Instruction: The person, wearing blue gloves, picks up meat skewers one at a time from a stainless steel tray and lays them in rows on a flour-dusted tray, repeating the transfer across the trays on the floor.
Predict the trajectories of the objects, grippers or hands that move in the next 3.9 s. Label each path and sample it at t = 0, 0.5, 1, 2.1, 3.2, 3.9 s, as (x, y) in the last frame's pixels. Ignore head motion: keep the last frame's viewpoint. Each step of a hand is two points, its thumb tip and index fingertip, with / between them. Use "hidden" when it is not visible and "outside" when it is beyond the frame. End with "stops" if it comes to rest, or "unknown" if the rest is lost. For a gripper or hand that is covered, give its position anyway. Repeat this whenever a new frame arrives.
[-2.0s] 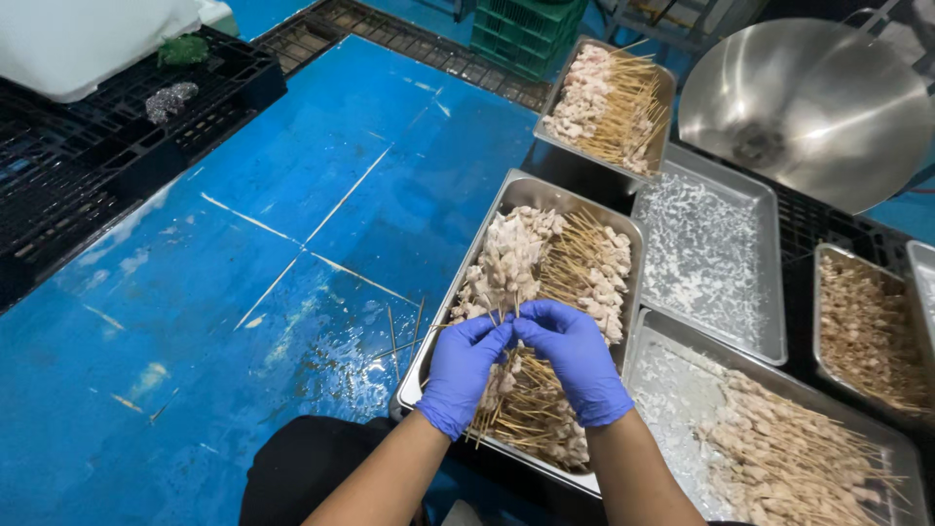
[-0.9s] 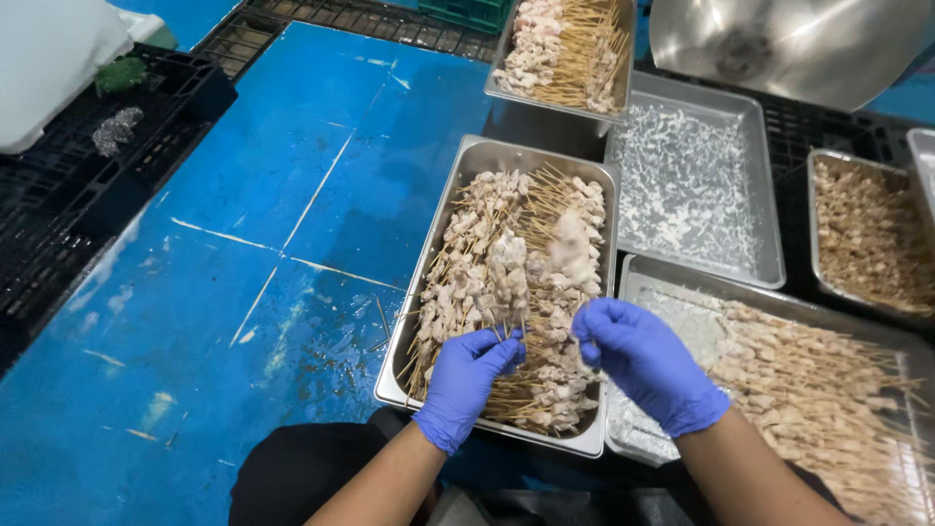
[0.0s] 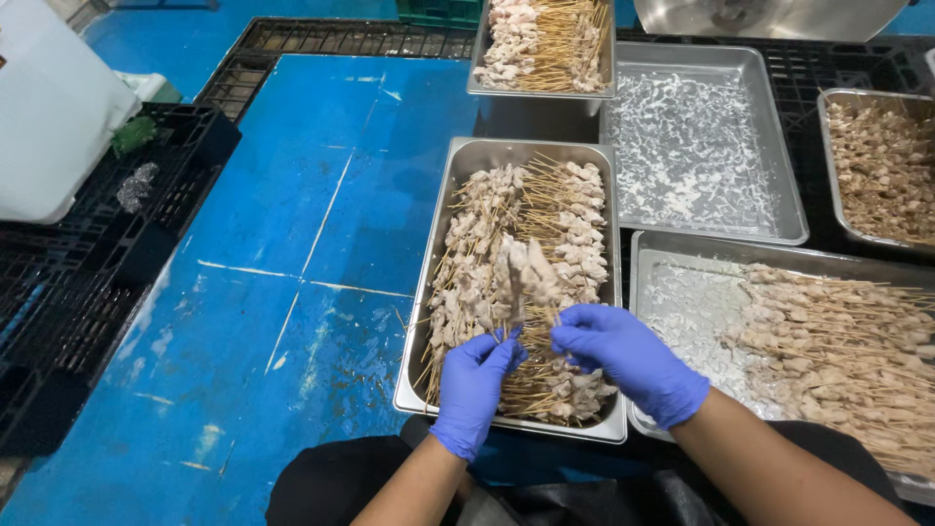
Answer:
bunch of meat skewers: (526, 281) (523, 283) (518, 293) (488, 297) (515, 284) (498, 297)
right hand: (558, 334)/(556, 343) (557, 333)/(556, 343) (524, 357)/(527, 355) (516, 364)/(518, 364) (539, 334)/(533, 334) (516, 358)/(517, 361)

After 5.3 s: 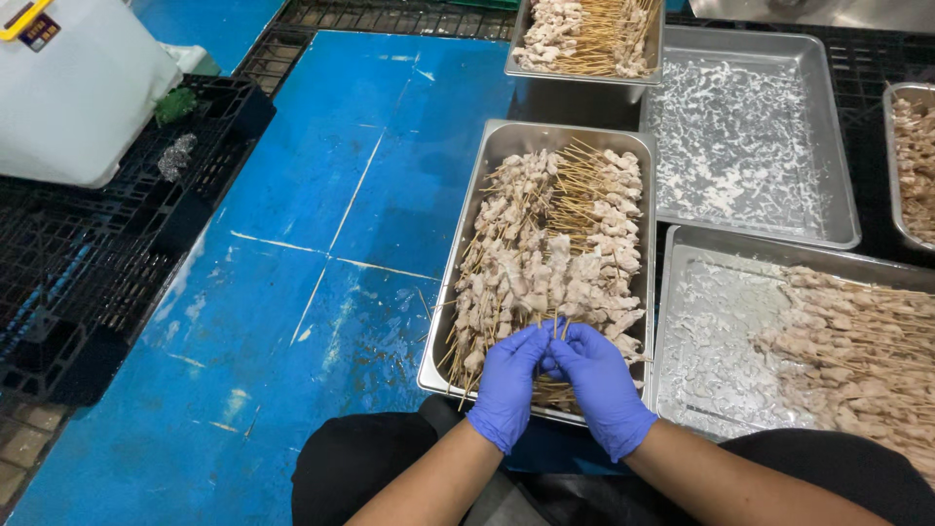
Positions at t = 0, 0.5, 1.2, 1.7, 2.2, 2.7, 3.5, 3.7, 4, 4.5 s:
bunch of meat skewers: (546, 283) (557, 277) (549, 291) (509, 183) (501, 188) (501, 188) hidden hidden hidden hidden
single meat skewer: hidden hidden hidden hidden hidden (588, 274) (523, 161) (512, 165) hidden hidden
left hand: (542, 334)/(558, 327) (525, 325)/(543, 315) (545, 325)/(560, 336) (526, 297)/(548, 299) (445, 286)/(468, 273) (439, 288)/(470, 292) (598, 401)/(595, 397) (599, 409)/(585, 410) (588, 425)/(587, 415) (621, 475)/(632, 435)
right hand: (550, 344)/(547, 340) (553, 343)/(548, 337) (551, 353)/(542, 345) (515, 227)/(513, 227) (507, 230)/(511, 233) (606, 301)/(607, 292) (530, 174)/(526, 179) (510, 173)/(515, 190) (601, 196)/(607, 192) (890, 361)/(892, 354)

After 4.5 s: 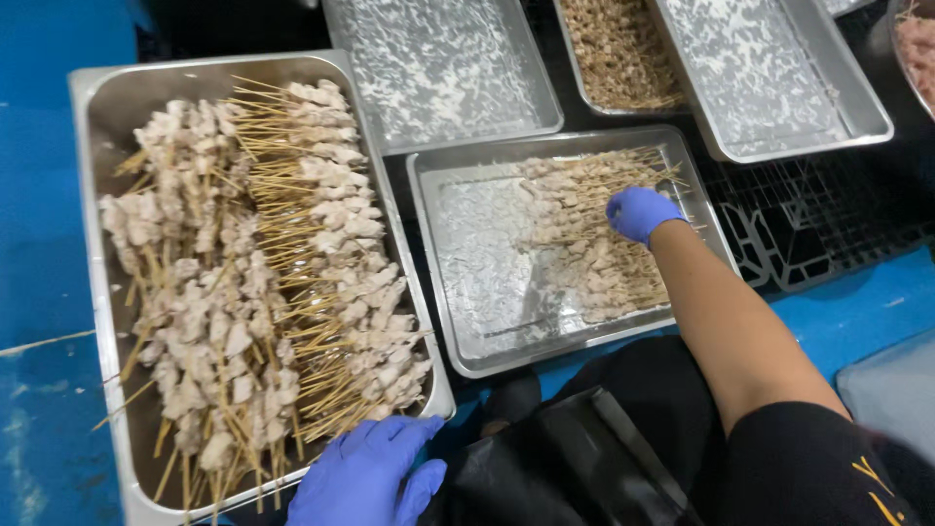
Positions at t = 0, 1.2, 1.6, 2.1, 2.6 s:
small bunch of meat skewers: (573, 234) (562, 235) (566, 239) (567, 243) (556, 255)
left hand: (437, 473)/(437, 415) (449, 445)/(446, 403) (451, 441)/(448, 402) (451, 438)/(445, 406) (442, 424)/(432, 399)
right hand: (604, 217)/(604, 209) (593, 226)/(595, 217) (598, 249)/(606, 244) (598, 271)/(611, 251) (582, 280)/(589, 288)

